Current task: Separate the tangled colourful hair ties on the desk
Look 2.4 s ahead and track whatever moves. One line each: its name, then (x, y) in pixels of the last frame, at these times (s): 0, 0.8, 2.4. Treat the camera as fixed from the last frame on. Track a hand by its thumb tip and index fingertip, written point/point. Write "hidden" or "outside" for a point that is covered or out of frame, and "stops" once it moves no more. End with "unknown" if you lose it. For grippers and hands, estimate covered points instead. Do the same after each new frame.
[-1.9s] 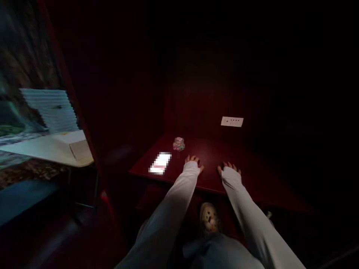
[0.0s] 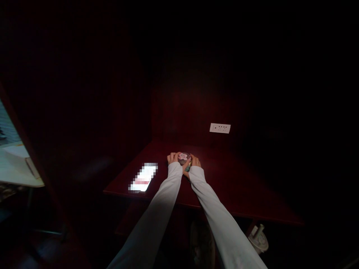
clear plastic jar: (185, 162) (191, 163) (198, 161)
round jar lid with pink label: (183, 157) hidden (159, 156)
bunch of colourful hair ties: (186, 164) (192, 163) (199, 162)
right hand: (183, 169)/(188, 154) (184, 166)/(194, 156) (192, 165)/(197, 158)

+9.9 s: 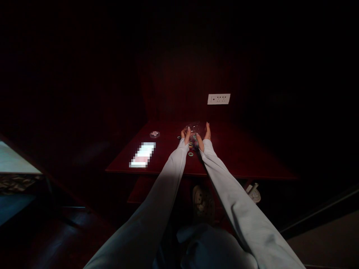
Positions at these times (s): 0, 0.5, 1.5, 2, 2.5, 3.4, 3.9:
clear plastic jar: (194, 132) (197, 130) (166, 129) (157, 132) stops
right hand: (195, 133)/(204, 122) (194, 134)/(206, 121) (198, 134)/(203, 124) (203, 135)/(202, 139) (205, 133)/(203, 134) (206, 135)/(204, 136) (202, 134)/(202, 136)

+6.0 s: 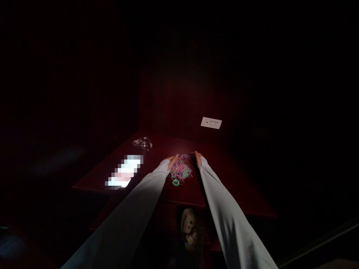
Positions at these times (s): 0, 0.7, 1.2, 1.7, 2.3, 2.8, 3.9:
left hand: (177, 154)/(179, 161) (175, 151)/(177, 161) (180, 158)/(180, 160) (177, 164)/(180, 162) (176, 164)/(178, 163) (174, 157)/(180, 158) (176, 164)/(177, 166)
right hand: (194, 150)/(190, 154) (181, 152)/(175, 160) (197, 150)/(188, 155) (181, 162)/(181, 160) (183, 163)/(184, 160) (179, 165)/(180, 158) (186, 162)/(186, 162)

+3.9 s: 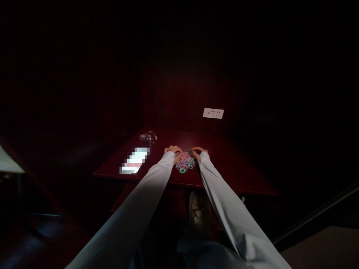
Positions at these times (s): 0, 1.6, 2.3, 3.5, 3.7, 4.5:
left hand: (180, 153)/(182, 155) (186, 148)/(186, 151) (188, 150)/(188, 154) (182, 149)/(183, 150) (182, 148)/(183, 151) (186, 152)/(187, 155)

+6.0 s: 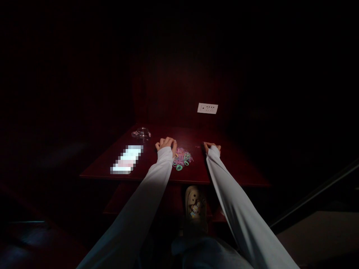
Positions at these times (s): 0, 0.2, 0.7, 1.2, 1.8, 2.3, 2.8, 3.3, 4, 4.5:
left hand: (173, 141)/(176, 144) (165, 140)/(169, 141) (178, 143)/(181, 146) (172, 141)/(177, 144) (173, 142)/(177, 145) (179, 146)/(182, 148) (180, 147)/(182, 146) (185, 154)/(180, 153) (183, 150)/(183, 152) (182, 148)/(182, 150)
right hand: (202, 142)/(201, 144) (194, 148)/(193, 145) (182, 156)/(181, 148) (179, 149)/(180, 148) (182, 147)/(182, 149) (180, 149)/(181, 151) (181, 146)/(183, 149) stops

